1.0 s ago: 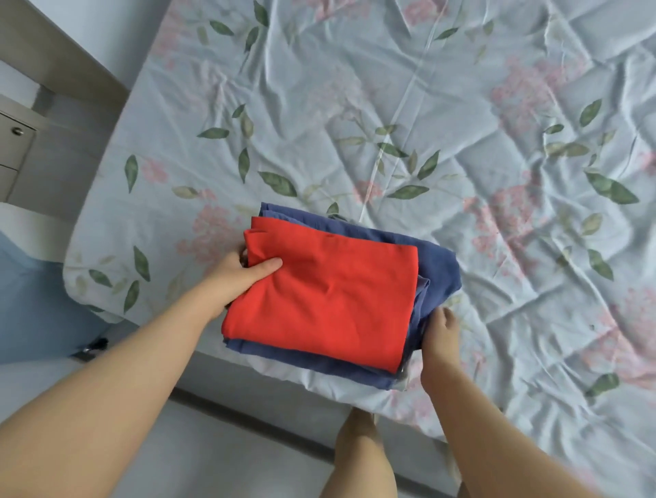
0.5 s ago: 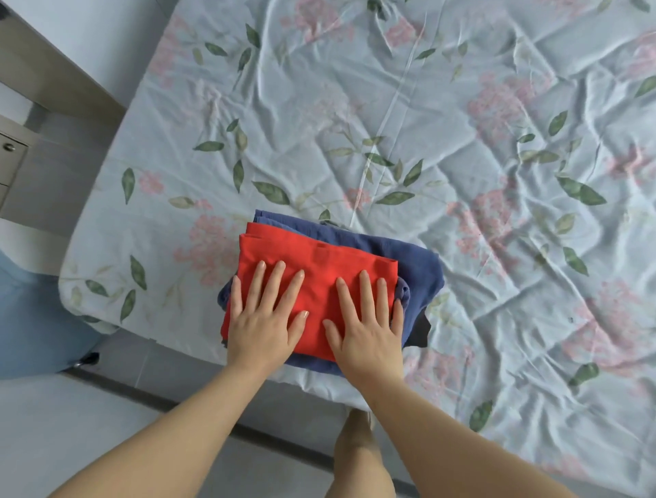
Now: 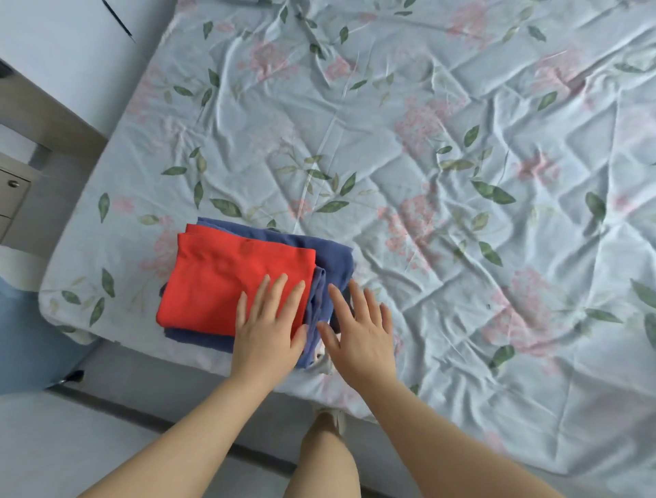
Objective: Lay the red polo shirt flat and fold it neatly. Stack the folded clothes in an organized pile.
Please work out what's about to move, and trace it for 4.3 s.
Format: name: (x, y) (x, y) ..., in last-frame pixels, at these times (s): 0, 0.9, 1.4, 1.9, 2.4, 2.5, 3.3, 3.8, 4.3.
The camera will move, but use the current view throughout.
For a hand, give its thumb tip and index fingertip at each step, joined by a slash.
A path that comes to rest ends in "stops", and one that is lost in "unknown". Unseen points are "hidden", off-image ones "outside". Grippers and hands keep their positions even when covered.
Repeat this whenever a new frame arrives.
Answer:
left hand: (299, 340)/(297, 293) outside outside outside outside outside outside outside outside
right hand: (319, 318)/(331, 282) outside outside outside outside outside outside outside outside

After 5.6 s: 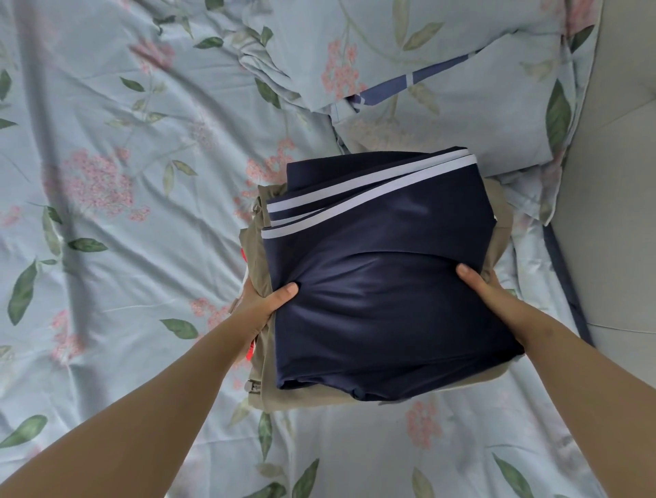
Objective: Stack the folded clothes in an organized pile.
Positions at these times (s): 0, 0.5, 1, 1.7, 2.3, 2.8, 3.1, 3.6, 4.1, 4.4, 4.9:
stack of folded clothes with navy white-striped garment on top: (379, 277) (382, 280) (162, 468) outside outside hidden outside outside outside outside outside
left hand: (300, 281)/(277, 264) (279, 293)/(276, 272) outside unknown
right hand: (452, 261)/(459, 253) (464, 279)/(457, 261) outside/(252, 438) unknown

